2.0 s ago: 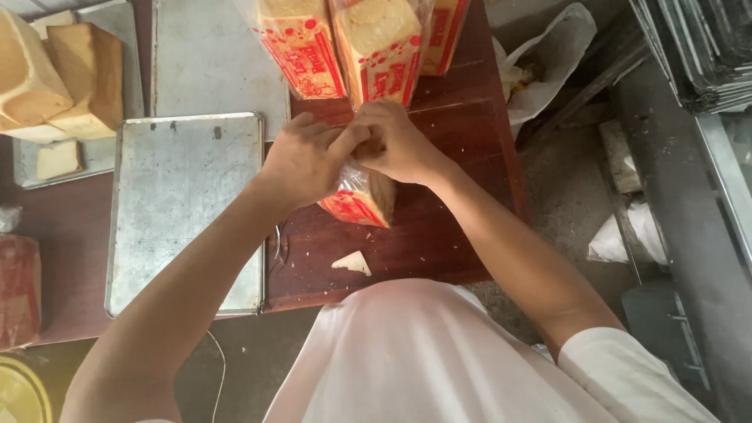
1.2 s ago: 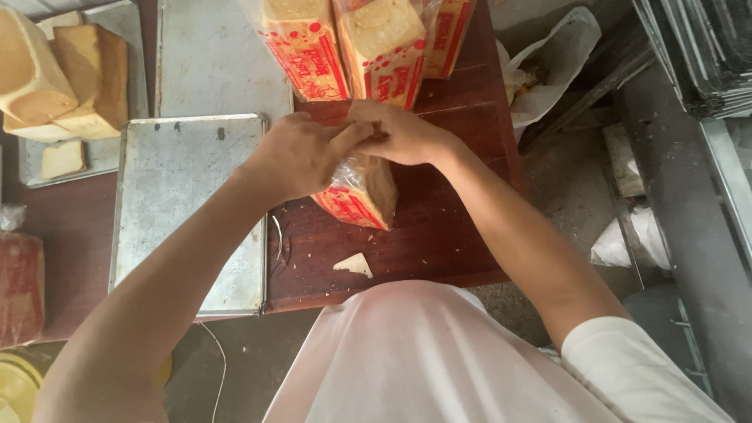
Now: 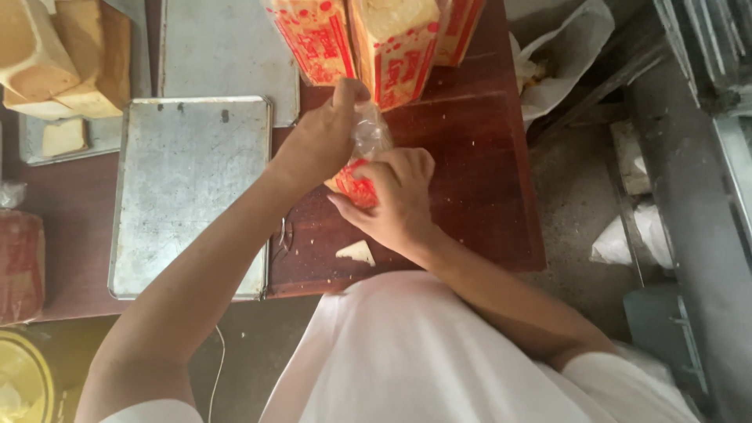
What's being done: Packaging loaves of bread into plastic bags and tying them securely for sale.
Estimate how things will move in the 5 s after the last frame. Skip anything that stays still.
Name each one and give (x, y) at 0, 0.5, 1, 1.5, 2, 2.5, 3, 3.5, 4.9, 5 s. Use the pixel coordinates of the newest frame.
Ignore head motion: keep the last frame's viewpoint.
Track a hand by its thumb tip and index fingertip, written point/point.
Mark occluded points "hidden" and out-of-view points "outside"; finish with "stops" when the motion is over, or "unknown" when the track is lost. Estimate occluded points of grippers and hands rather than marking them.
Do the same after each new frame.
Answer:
bagged bread loaf with red print: (358, 174) (357, 173) (366, 170) (360, 175) (364, 174) (355, 168) (361, 180) (366, 189) (402, 183) (403, 182)
thin silvery twist tie: hidden hidden hidden hidden hidden hidden hidden (358, 158) (385, 163) (388, 163)
left hand: (344, 128)/(354, 95) (340, 129)/(347, 87) (341, 137)/(330, 99) (333, 139)/(326, 97) (344, 145)/(336, 109) (340, 132)/(318, 94) (348, 141)/(334, 114) (363, 160)/(354, 106) (375, 173)/(370, 172) (370, 172)/(364, 168)
right hand: (335, 193)/(358, 169) (362, 153)/(368, 146) (369, 113)/(373, 109) (349, 153)/(352, 149) (358, 138)/(359, 135) (355, 165)/(358, 161) (366, 152)/(363, 138) (368, 163)/(361, 152) (398, 157)/(403, 153) (403, 159)/(409, 157)

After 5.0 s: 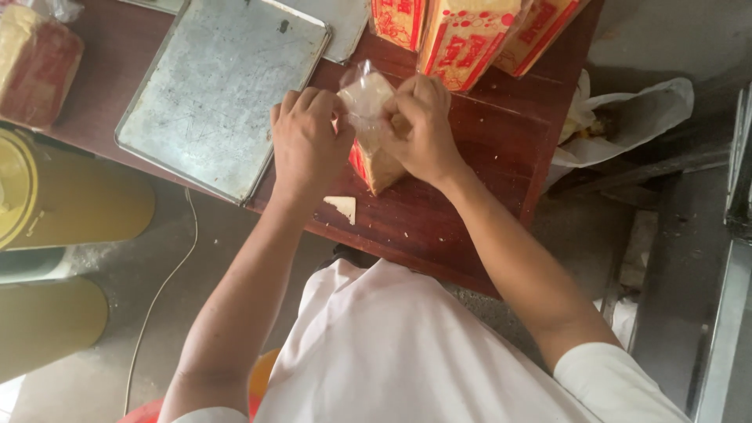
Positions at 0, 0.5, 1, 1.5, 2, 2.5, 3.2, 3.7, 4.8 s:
bagged bread loaf with red print: (374, 143) (347, 130) (330, 126) (320, 119) (323, 125) (324, 123) (324, 133) (333, 122) (327, 123)
thin silvery twist tie: (365, 119) (342, 115) (342, 113) (332, 113) (332, 112) hidden hidden (337, 117) hidden
left hand: (344, 119)/(338, 112) (326, 101)/(331, 84) (323, 112)/(335, 107) (325, 114)/(319, 64) (323, 112)/(302, 83) (302, 101)/(313, 82) (326, 118)/(331, 106) (322, 120)/(324, 106) (336, 131)/(320, 102)
right hand: (384, 123)/(390, 122) (356, 137)/(360, 131) (350, 124)/(359, 110) (340, 119)/(355, 96) (341, 137)/(339, 113) (339, 136)/(342, 123) (342, 145)/(346, 126) (349, 126)/(356, 108) (341, 134)/(343, 122)

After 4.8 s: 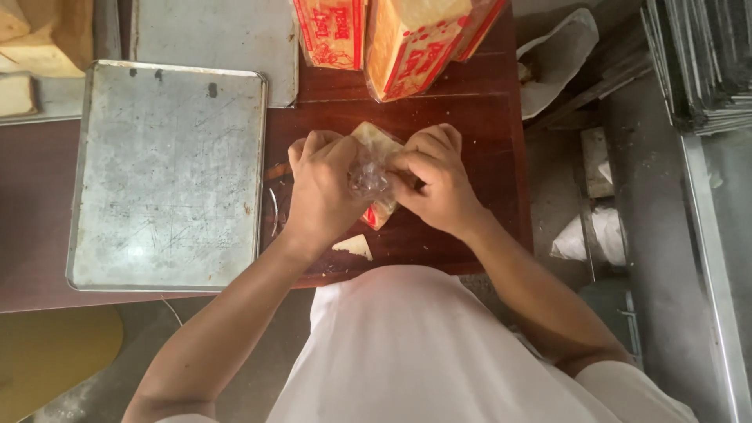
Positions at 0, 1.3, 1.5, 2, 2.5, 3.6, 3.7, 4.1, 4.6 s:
bagged bread loaf with red print: (375, 179) (378, 194) (313, 208) (9, 277) (45, 259) hidden hidden hidden outside
bagged bread loaf with red print: (416, 45) (416, 45) (416, 45) (416, 45) (416, 45) (416, 45) (413, 49) (426, 85) (459, 177)
thin silvery twist tie: hidden (342, 128) (230, 162) (94, 196) outside hidden hidden hidden hidden
left hand: (385, 183)/(364, 161) (361, 249)/(314, 203) (292, 271)/(262, 229) outside (17, 289)/outside (368, 141)/(347, 100) (376, 133)/(359, 83) (390, 165)/(376, 127) (415, 231)/(398, 193)
right hand: (390, 183)/(393, 172) (391, 205)/(368, 196) (314, 232)/(295, 199) (240, 267)/(227, 231) (207, 292)/(199, 260) (434, 120)/(437, 84) (425, 121)/(415, 91) (433, 160)/(426, 127) (449, 228)/(449, 208)

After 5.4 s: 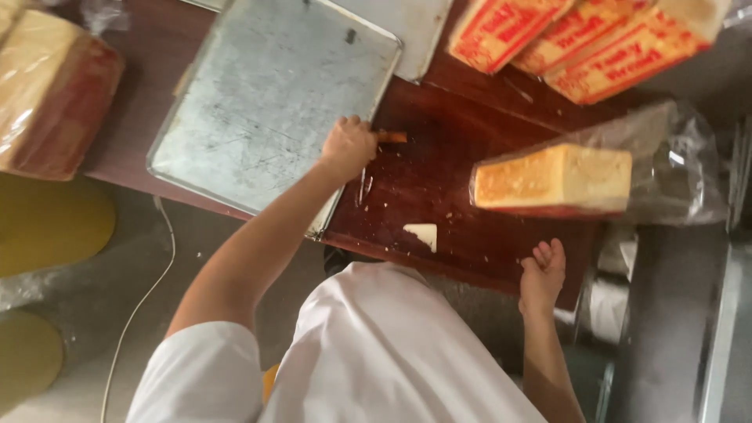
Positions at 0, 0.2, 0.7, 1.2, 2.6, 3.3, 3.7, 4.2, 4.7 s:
bagged bread loaf with red print: (555, 181) (555, 181) (555, 181) (555, 181) (555, 181) (628, 162) (638, 170) (629, 181) (612, 190)
thin silvery twist tie: (363, 183) (363, 183) (379, 153) (432, 174) (599, 316) outside outside (676, 178) outside
left hand: (365, 157)/(364, 142) (374, 147)/(379, 133) (377, 128)/(377, 123) (418, 178)/(410, 173) (561, 240)/(567, 104) (662, 163)/(675, 135) (585, 220)/(607, 90) (635, 208)/(662, 125) (642, 174)/(657, 159)
right hand: (529, 260)/(554, 239) (523, 275)/(551, 256) (503, 277)/(514, 258) (447, 175)/(440, 165) (619, 307)/(624, 299) outside outside (688, 177)/(676, 167) outside

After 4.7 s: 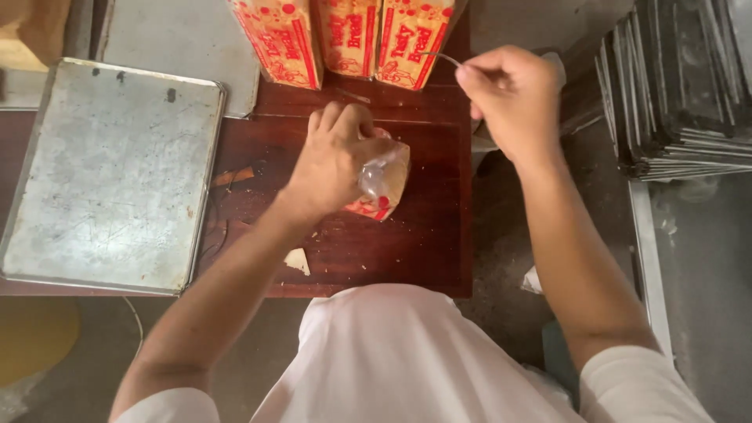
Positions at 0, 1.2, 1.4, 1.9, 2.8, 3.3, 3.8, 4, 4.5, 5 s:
thin silvery twist tie: (447, 59) hidden hidden hidden hidden hidden hidden (390, 130) hidden hidden
left hand: (387, 162)/(392, 145) (374, 164)/(376, 157) (369, 164)/(379, 150) (376, 177)/(386, 115) (372, 154)/(366, 110) (368, 150)/(371, 112) (375, 168)/(386, 127) (357, 150)/(364, 114) (370, 165)/(358, 112) (366, 158)/(360, 117)
right hand: (454, 73)/(455, 75) (378, 144)/(371, 140) (383, 149)/(383, 138) (382, 163)/(389, 159) (383, 133)/(389, 128) (381, 151)/(390, 148) (384, 146)/(380, 145) (388, 156)/(394, 150) (378, 165)/(383, 160) (379, 152)/(387, 149)

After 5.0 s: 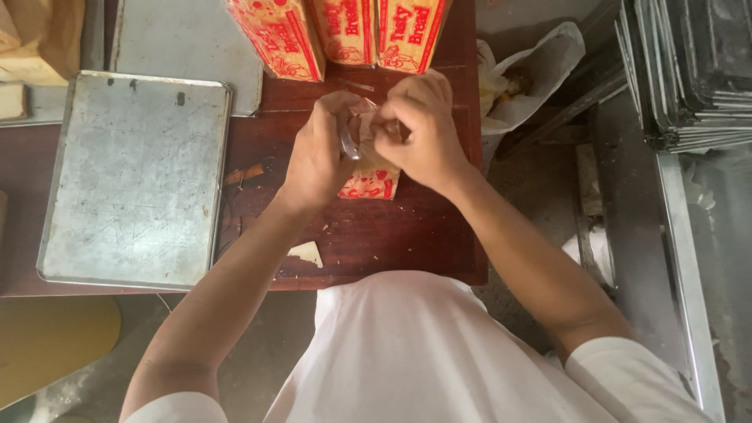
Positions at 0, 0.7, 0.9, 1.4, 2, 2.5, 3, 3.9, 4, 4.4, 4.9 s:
bagged bread loaf with red print: (369, 161) (366, 158) (366, 157) (366, 168) (363, 158) (363, 158) (365, 149) (366, 146) (366, 146) (366, 146) (333, 164)
thin silvery twist tie: hidden hidden hidden (368, 142) (368, 137) (368, 138) (383, 164) (414, 217) (416, 217) (455, 240) (368, 155)
left hand: (361, 139)/(348, 97) (361, 133)/(345, 90) (356, 118)/(345, 87) (367, 141)/(362, 51) (361, 130)/(349, 117) (366, 138)/(340, 122) (359, 120)/(349, 109) (408, 232)/(396, 232) (402, 222)/(405, 239) (308, 238)/(255, 146) (335, 142)/(338, 112)
right hand: (374, 133)/(382, 129) (373, 150)/(378, 140) (360, 165)/(366, 158) (373, 136)/(381, 123) (379, 139)/(386, 141) (378, 144)/(386, 144) (355, 184)/(363, 185) (442, 209)/(440, 203) (439, 210)/(439, 199) (482, 201)/(484, 198) (377, 153)/(374, 148)

